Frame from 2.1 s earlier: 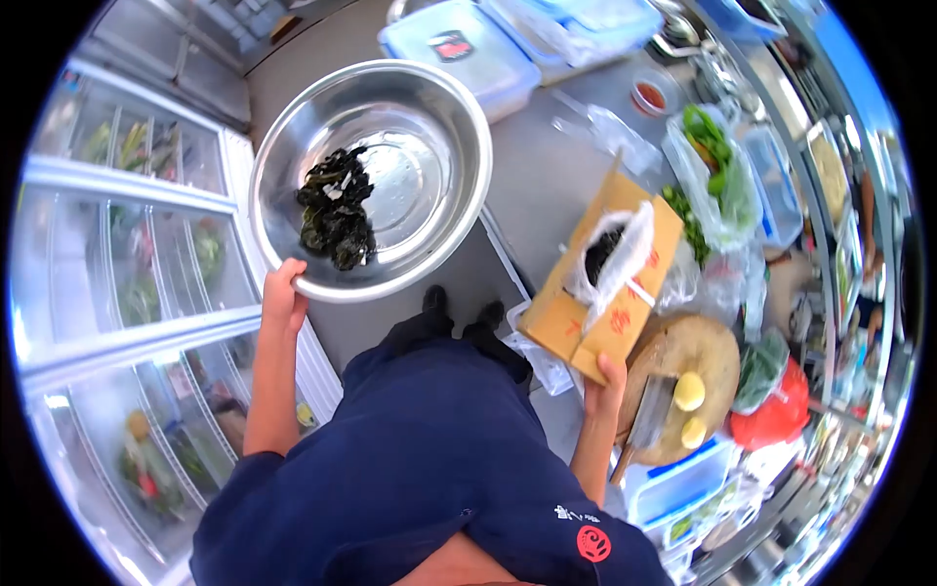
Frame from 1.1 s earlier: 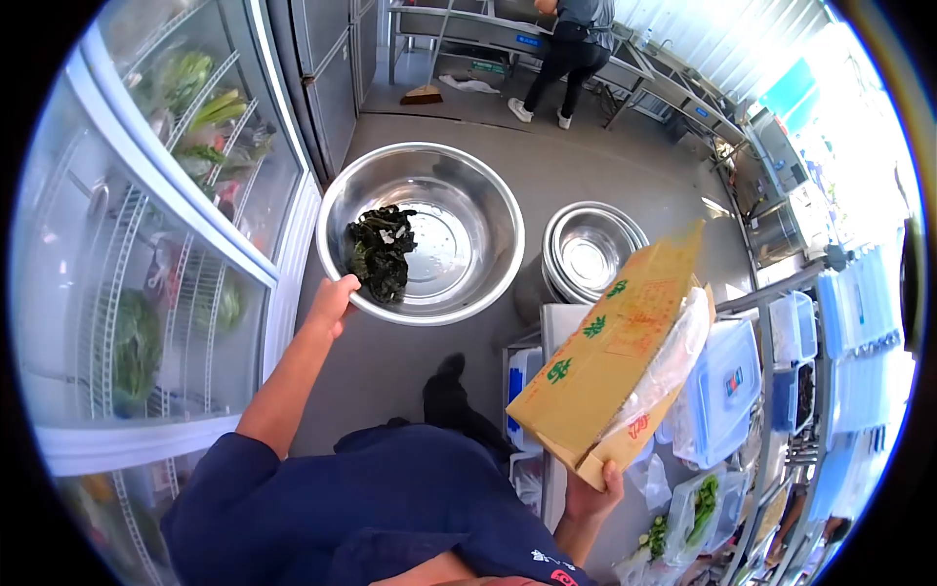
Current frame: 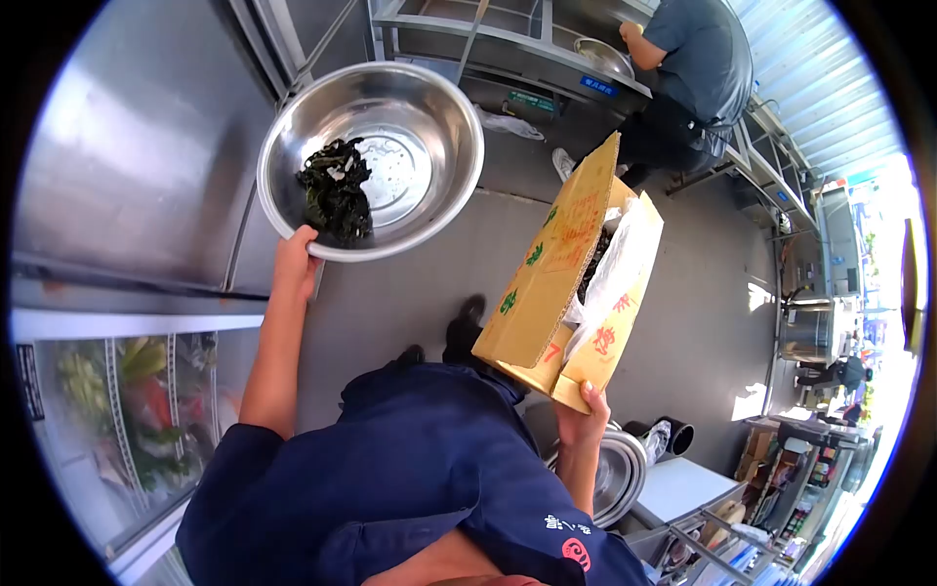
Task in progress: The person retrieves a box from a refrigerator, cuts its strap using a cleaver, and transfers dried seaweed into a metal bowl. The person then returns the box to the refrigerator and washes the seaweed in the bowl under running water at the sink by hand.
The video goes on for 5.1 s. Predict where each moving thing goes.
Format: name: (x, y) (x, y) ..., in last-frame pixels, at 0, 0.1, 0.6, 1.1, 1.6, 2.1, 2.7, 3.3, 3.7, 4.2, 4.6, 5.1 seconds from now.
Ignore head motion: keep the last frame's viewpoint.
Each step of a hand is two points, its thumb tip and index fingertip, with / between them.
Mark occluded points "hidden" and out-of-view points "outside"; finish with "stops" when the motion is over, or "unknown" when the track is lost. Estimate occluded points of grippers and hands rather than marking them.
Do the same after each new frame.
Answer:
large steel bowl: (370, 161) (382, 112) outside (450, 17) (464, 43) (510, 14) stops
clump of dark green seaweed: (335, 188) (348, 141) (391, 6) (433, 27) (469, 40) (508, 17) stops
cardboard seaweed box: (574, 286) (579, 197) (557, 10) outside outside outside outside outside outside (580, 0) (531, 81) (491, 19)
steel refrigerator door: hidden hidden hidden hidden hidden hidden hidden outside outside outside (400, 35) outside
left hand: (314, 230)/(314, 228) (332, 162)/(333, 161) outside (446, 3)/(446, 5) (454, 21)/(453, 27) outside outside outside/(510, 14) (566, 49)/(536, 54) (555, 101)/(530, 101) (555, 165)/(535, 166) (505, 106)/(493, 115)
right hand: (586, 385)/(584, 353) (595, 315)/(590, 291) (589, 80)/(582, 86) (590, 28)/(588, 40) (589, 18)/(586, 29) (579, 19)/(576, 28) (583, 18)/(579, 29) (603, 33)/(577, 35) (613, 40)/(582, 37) (570, 23)/(541, 34) (389, 52)/(374, 42) (495, 51)/(485, 45)

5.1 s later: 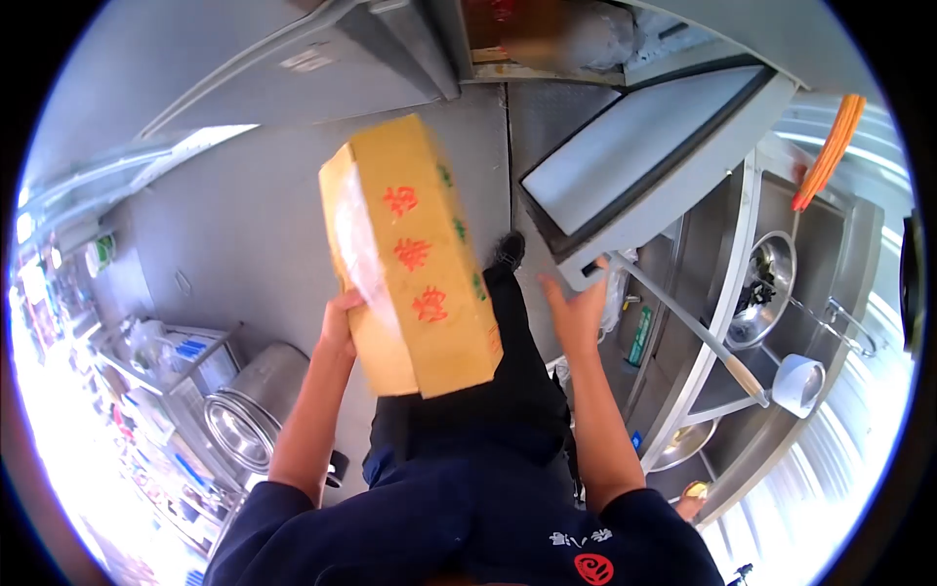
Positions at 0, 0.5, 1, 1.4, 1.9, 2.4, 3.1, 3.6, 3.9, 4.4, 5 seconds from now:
cardboard seaweed box: (408, 258) (570, 81) (572, 15) (610, 28) hidden hidden hidden hidden hidden hidden hidden
steel refrigerator door: (659, 158) (651, 169) (651, 176) (589, 119) (605, 44) (605, 44) (605, 44) (605, 44) (605, 44) (605, 44) hidden
long-handled floor brush: (674, 315) (674, 315) (674, 315) (674, 315) (707, 323) (738, 221) (763, 192) (796, 181) (796, 181) (796, 181) hidden
left hand: (358, 296)/(379, 275) (474, 103)/(476, 99) (526, 12)/(531, 18) (438, 141)/(437, 138) (425, 208)/(425, 199) (403, 240)/(405, 229) (662, 202)/(659, 185) (844, 318)/(841, 311) (856, 310)/(848, 315) (857, 329)/(839, 326) (839, 304)/(830, 303)
right hand: (538, 269)/(573, 246) (548, 272)/(556, 260) (560, 255)/(567, 247) (521, 209)/(554, 172) (734, 348)/(736, 353) (771, 206)/(761, 219) (788, 226)/(783, 226) (844, 333)/(845, 326) (852, 333)/(853, 329) (847, 331)/(840, 319) (858, 354)/(859, 355)

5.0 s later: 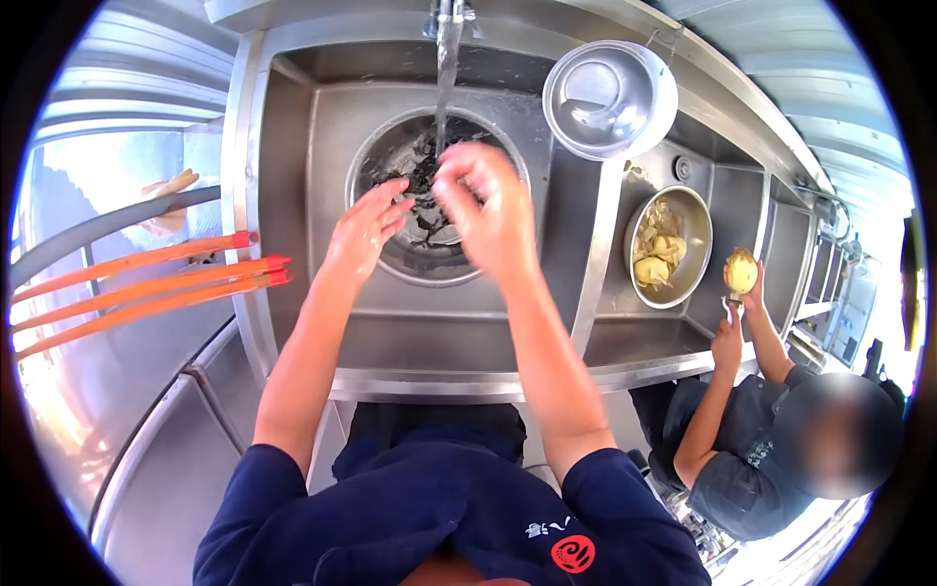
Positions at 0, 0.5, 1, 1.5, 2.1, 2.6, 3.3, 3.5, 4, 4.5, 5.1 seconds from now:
clump of dark green seaweed: (426, 190) (426, 190) (426, 190) (426, 190) (426, 190) (426, 190) (430, 191) (425, 185) (434, 202) (425, 211) (427, 194)
left hand: (380, 194)/(395, 179) (392, 244)/(405, 233) (395, 242)/(408, 232) (390, 221)/(406, 214) (410, 94)/(441, 91) (410, 148)/(426, 135) (404, 198)/(396, 178) (406, 203)/(400, 184) (412, 211)/(418, 206) (422, 248)/(426, 232) (418, 188)/(416, 191)
right hand: (441, 189)/(446, 174) outside outside (433, 223)/(418, 217) (406, 131)/(411, 104) (449, 136)/(454, 126) (465, 191)/(475, 166) (435, 206)/(443, 179) (463, 206)/(456, 189) (438, 211)/(440, 203) (449, 212)/(454, 205)

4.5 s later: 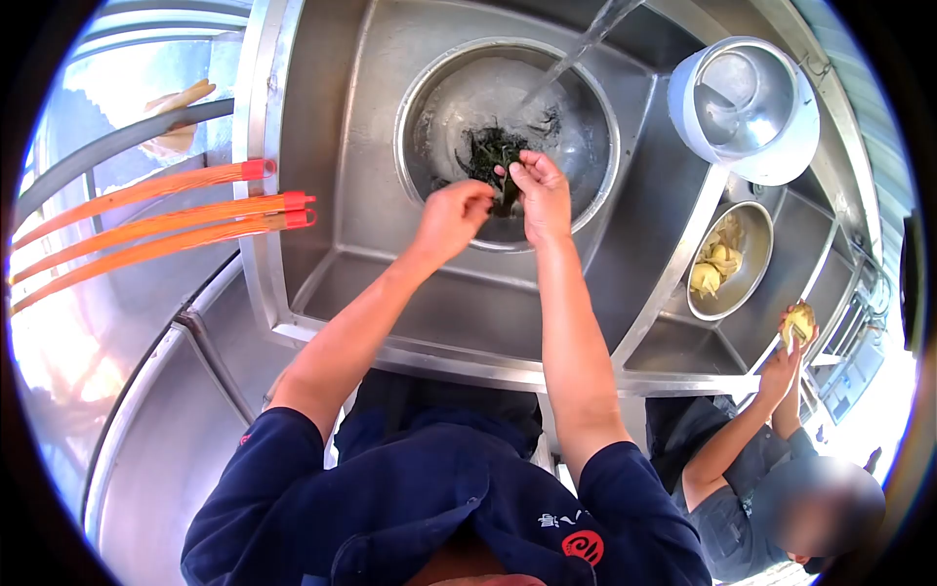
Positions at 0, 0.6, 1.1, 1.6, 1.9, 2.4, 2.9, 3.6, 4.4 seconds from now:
clump of dark green seaweed: (495, 164) (515, 148) (496, 155) (484, 154) (496, 154) (487, 172) (470, 190) (455, 217) (512, 271)
left hand: (483, 208)/(491, 189) (509, 138)/(505, 141) (464, 157)/(443, 128) (463, 158)/(461, 143) (487, 178)/(494, 133) (460, 175)/(467, 170) (453, 212)/(464, 196) (447, 235)/(455, 222) (457, 160)/(450, 132)
right hand: (513, 168)/(516, 158) (541, 177)/(547, 169) (538, 177)/(559, 159) (511, 207)/(511, 187) (528, 214)/(526, 206) (529, 235)/(525, 228) (530, 223)/(526, 215) (439, 184)/(432, 179) (518, 249)/(521, 239)

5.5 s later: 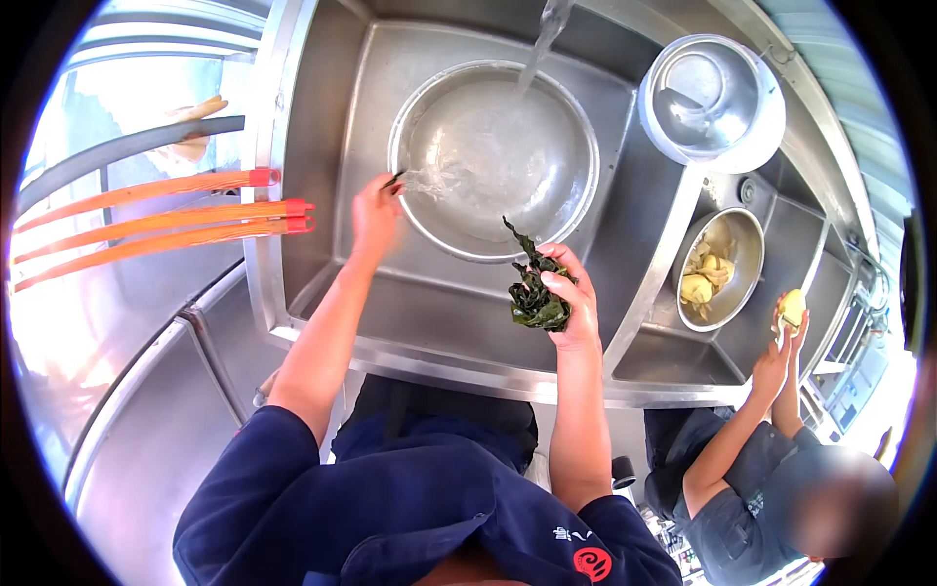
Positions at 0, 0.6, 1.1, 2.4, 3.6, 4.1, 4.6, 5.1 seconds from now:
large steel bowl: (493, 161) (494, 162) (472, 169) (482, 155) stops
clump of dark green seaweed: (537, 290) (560, 322) (566, 336) (492, 174) (487, 158) (491, 142) (478, 159) (489, 155)
left hand: (394, 189)/(403, 184) (419, 204)/(420, 207) (405, 183)/(393, 200) (398, 189)/(390, 203) (467, 142)/(474, 139) (475, 152)/(458, 133) (435, 150)/(434, 132) (482, 172)/(481, 145)
right hand: (546, 277)/(544, 252) (575, 312)/(573, 285) (587, 333)/(583, 304) (548, 222)/(553, 211) (512, 156)/(521, 144) (504, 170)/(521, 153) (523, 198)/(529, 189) (530, 166)/(539, 163)

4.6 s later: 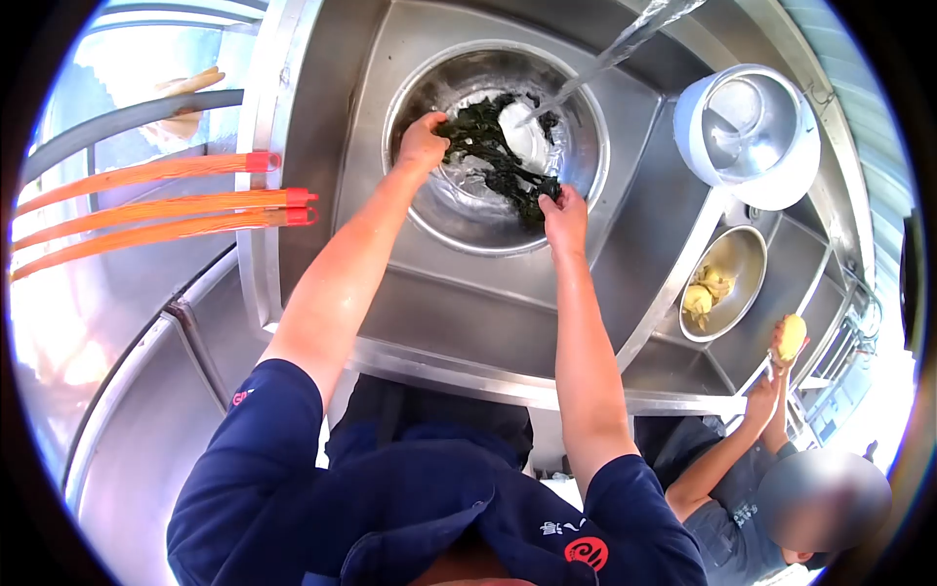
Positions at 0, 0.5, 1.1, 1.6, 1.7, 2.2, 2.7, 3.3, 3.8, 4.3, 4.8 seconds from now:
clump of dark green seaweed: (495, 154) (516, 155) (522, 157) (526, 151) (516, 144) (508, 158) (508, 159) (523, 157) (506, 160) (489, 196) (489, 196)
left hand: (449, 141)/(449, 121) (507, 173)/(505, 142) (463, 224)/(474, 189) (490, 189)/(500, 176) (468, 181)/(477, 163) (461, 174)/(478, 149) (450, 205)/(457, 191) (451, 208)/(461, 186) (465, 209)/(475, 197) (477, 145)/(483, 140) (559, 68)/(571, 79)
right hand: (539, 199)/(546, 190) (556, 170)/(564, 167) (539, 188)/(548, 169) (531, 180)/(533, 156) (503, 189)/(500, 167) (512, 177)/(515, 148) (516, 184)/(514, 159) (505, 199)/(509, 172) (528, 198)/(527, 179) (542, 199)/(536, 191) (569, 83)/(559, 87)

